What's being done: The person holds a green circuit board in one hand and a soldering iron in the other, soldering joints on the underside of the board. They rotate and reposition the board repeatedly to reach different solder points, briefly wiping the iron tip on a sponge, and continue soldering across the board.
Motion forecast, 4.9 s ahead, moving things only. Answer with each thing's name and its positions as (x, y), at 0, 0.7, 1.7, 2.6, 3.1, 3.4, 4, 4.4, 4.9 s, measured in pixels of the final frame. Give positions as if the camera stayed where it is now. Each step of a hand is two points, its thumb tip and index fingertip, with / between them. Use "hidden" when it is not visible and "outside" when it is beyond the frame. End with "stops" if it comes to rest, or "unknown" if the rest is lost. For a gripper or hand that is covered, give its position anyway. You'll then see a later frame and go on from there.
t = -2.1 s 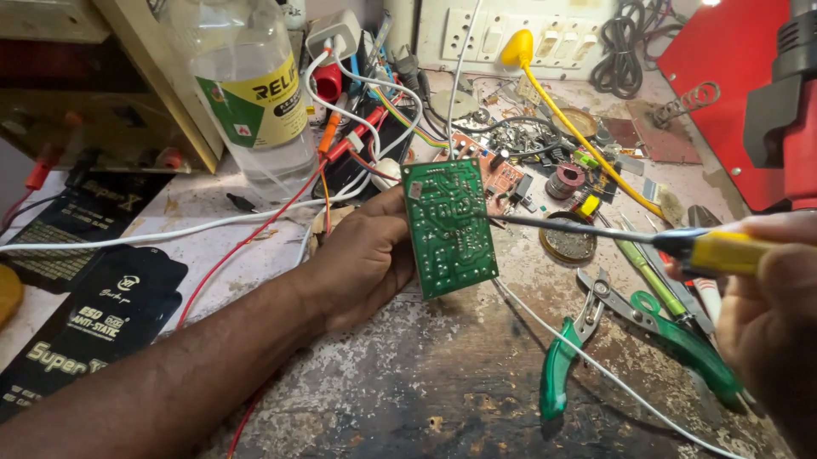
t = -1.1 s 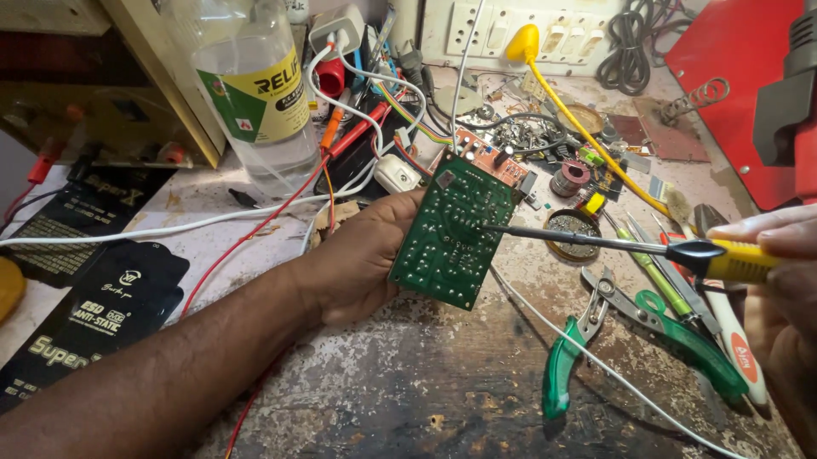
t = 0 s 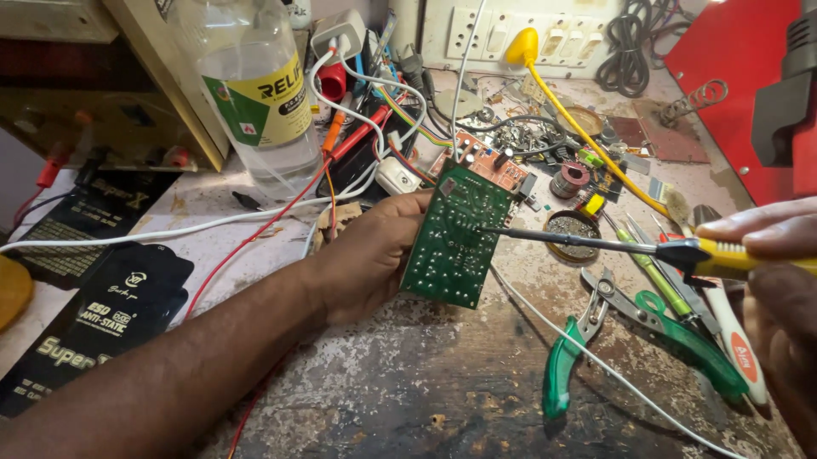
green circuit board: (457, 235) (414, 265) (298, 302) (166, 389) (197, 407) (129, 448) outside outside outside
yellow soldering iron: (705, 258) (643, 288) (503, 311) (439, 355) (416, 390) outside outside outside outside
left hand: (455, 230)/(479, 218) (377, 201)/(435, 223) (271, 260)/(321, 273) (83, 315)/(201, 365) (129, 364)/(202, 320) (39, 412)/(151, 347) outside/(123, 381) (39, 451)/(140, 388) outside/(94, 395)
right hand: (776, 259)/(764, 261) (699, 291)/(694, 287) (539, 314)/(534, 312) (456, 355)/(463, 354) (420, 389)/(427, 391) outside outside outside outside

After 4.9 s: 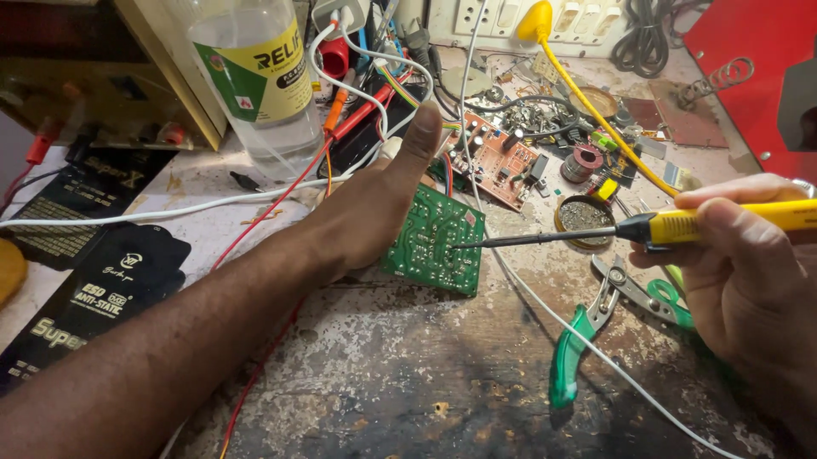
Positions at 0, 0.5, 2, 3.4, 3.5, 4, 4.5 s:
green circuit board: (435, 241) (433, 233) (432, 223) (439, 229) (442, 228) (449, 225) (496, 178)
yellow soldering iron: (669, 228) (691, 230) (659, 215) (658, 222) (670, 219) (687, 244) (788, 217)
left hand: (419, 123)/(408, 153) (426, 87)/(413, 133) (421, 108)/(410, 142) (430, 119)/(425, 132) (433, 112)/(426, 131) (440, 107)/(435, 122) (404, 54)/(523, 136)
right hand: (728, 210)/(700, 215) (767, 200)/(733, 217) (727, 197)/(700, 205) (725, 207)/(697, 216) (740, 202)/(706, 215) (757, 228)/(727, 232) outside

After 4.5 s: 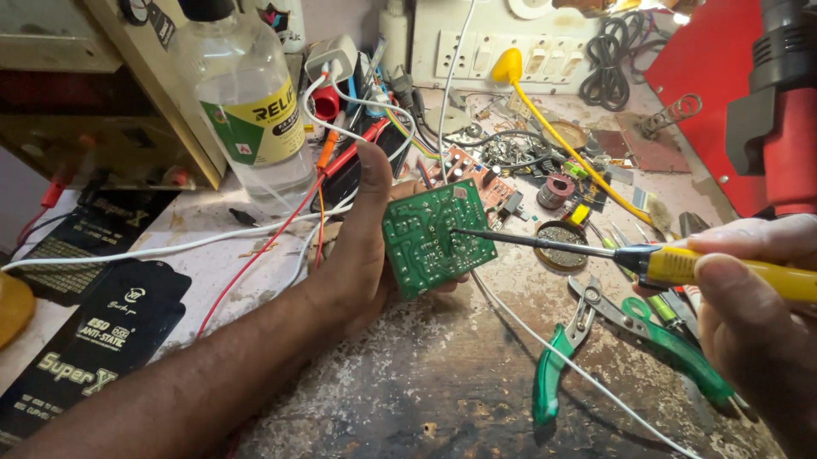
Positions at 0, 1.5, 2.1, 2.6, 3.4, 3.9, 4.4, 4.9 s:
green circuit board: (438, 238) (430, 249) (422, 248) (425, 248) (428, 252) stops
yellow soldering iron: (665, 264) (614, 264) (607, 271) (607, 260) stops
left hand: (355, 157)/(465, 199) (411, 149)/(397, 200) (404, 150)/(398, 201) (410, 149)/(404, 170) (417, 154)/(414, 172) (418, 156)/(415, 177) (421, 152)/(412, 183) (427, 151)/(414, 193)
right hand: (723, 262)/(720, 263) (651, 252)/(643, 247) (645, 264)/(642, 254) (643, 250)/(637, 242) (646, 252)/(640, 246) (648, 254)/(641, 246) (650, 249)/(639, 246) (650, 247)/(642, 245)

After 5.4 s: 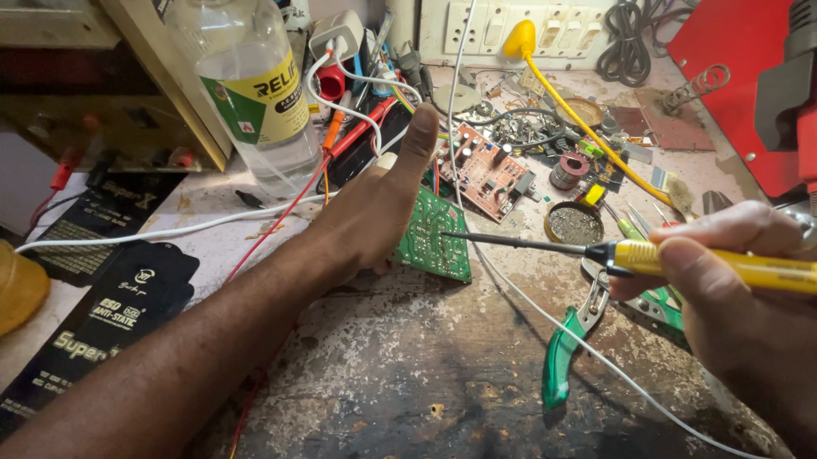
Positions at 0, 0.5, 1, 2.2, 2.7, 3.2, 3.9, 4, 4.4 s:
yellow soldering iron: (633, 258) (634, 242) (634, 244) (652, 246) (641, 255) (639, 258) (640, 253) stops
left hand: (420, 122)/(412, 177) (422, 122)/(404, 239) (429, 120)/(424, 199) (425, 123)/(379, 218) (414, 125)/(405, 183) (416, 126)/(402, 188) (409, 148)/(409, 154) (411, 157)/(409, 158) (406, 148)/(398, 171)
right hand: (678, 240)/(668, 240) (683, 225)/(669, 229) (682, 233)/(670, 230) (698, 231)/(680, 232) (690, 241)/(680, 239) (683, 243)/(676, 241) (687, 237)/(679, 239) (691, 230)/(680, 240) (673, 234)/(669, 230)

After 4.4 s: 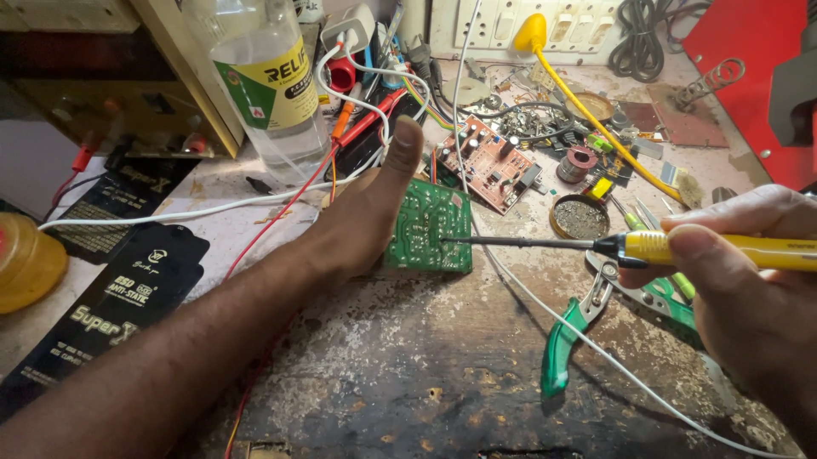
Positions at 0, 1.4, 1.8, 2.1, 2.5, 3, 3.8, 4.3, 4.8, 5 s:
green circuit board: (428, 227) (437, 242) (431, 243) (432, 240) (431, 242) (424, 241) (416, 250) stops
yellow soldering iron: (643, 247) (654, 220) (648, 222) (647, 226) (648, 230) (653, 228) outside (786, 213) (778, 208) (784, 200)
left hand: (401, 133)/(398, 163) (429, 323)/(423, 245) (436, 256)/(430, 228) (435, 256)/(431, 232) (437, 246)/(431, 217) (432, 248)/(428, 213) (426, 257)/(437, 226) (418, 264)/(437, 229) (412, 262)/(431, 228) (417, 259)/(428, 231)
right hand: (681, 230)/(677, 227) (701, 196)/(686, 209) (700, 197)/(695, 213) (698, 201)/(685, 212) (695, 206)/(682, 217) (709, 204)/(697, 220) outside/(815, 204) outside outside outside

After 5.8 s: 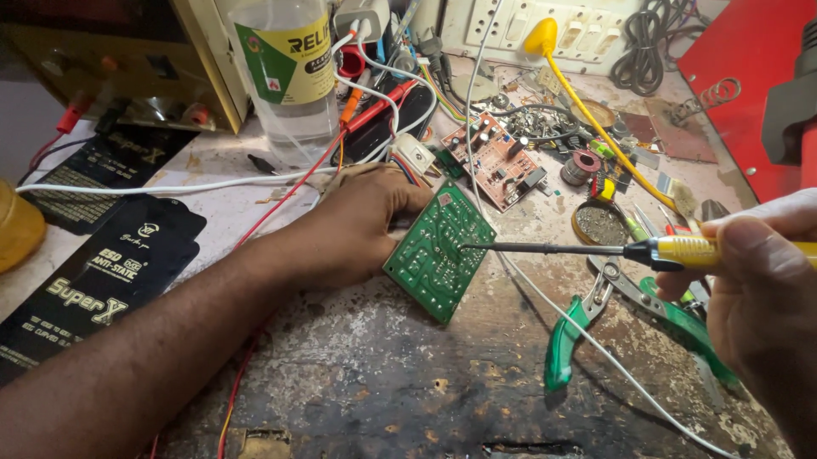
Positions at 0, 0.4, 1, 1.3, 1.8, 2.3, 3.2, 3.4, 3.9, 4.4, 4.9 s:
green circuit board: (439, 251) (440, 253) (440, 253) (441, 253) (442, 254) (441, 252) (456, 217) (460, 214) (462, 207) (448, 213) (440, 225)
yellow soldering iron: (675, 252) (671, 265) (676, 270) (681, 266) (676, 273) (672, 264) (696, 237) (691, 234) (681, 230) (668, 238) (662, 244)
left hand: (444, 248)/(453, 228) (439, 261)/(458, 222) (437, 260)/(456, 222) (438, 258)/(457, 219) (440, 261)/(459, 222) (441, 262)/(456, 224) (453, 241)/(468, 223) (450, 221)/(456, 204) (453, 221)/(468, 211) (447, 259)/(430, 231) (442, 271)/(436, 219)
right hand: (749, 220)/(723, 242) (738, 246)/(723, 261) (748, 251)/(722, 269) (754, 256)/(727, 263) (751, 264)/(727, 273) (734, 242)/(716, 257) (764, 215)/(737, 238) (759, 213)/(732, 236) (746, 202)/(718, 225) (739, 211)/(714, 233) (733, 217)/(707, 240)

